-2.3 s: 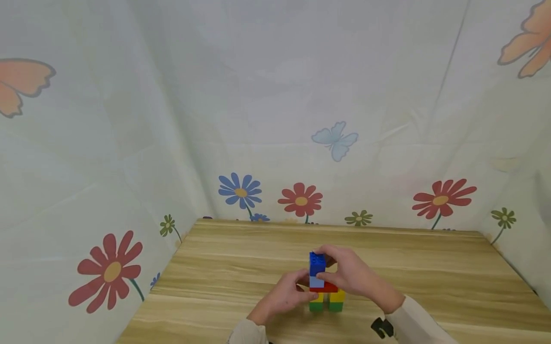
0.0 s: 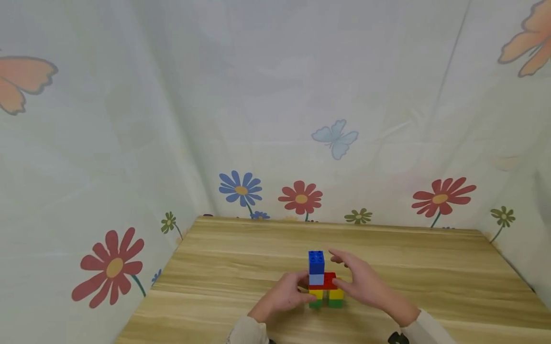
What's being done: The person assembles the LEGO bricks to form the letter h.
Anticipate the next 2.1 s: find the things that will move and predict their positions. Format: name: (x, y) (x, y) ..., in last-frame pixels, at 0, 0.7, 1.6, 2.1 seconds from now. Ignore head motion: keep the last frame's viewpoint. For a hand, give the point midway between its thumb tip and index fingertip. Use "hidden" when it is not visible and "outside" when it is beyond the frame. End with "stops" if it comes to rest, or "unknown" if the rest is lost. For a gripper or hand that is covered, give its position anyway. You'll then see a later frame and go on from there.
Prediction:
multicolored LEGO letter h: (323, 286) (324, 281) (325, 271) (325, 273)
right hand: (323, 264) (332, 277) stops

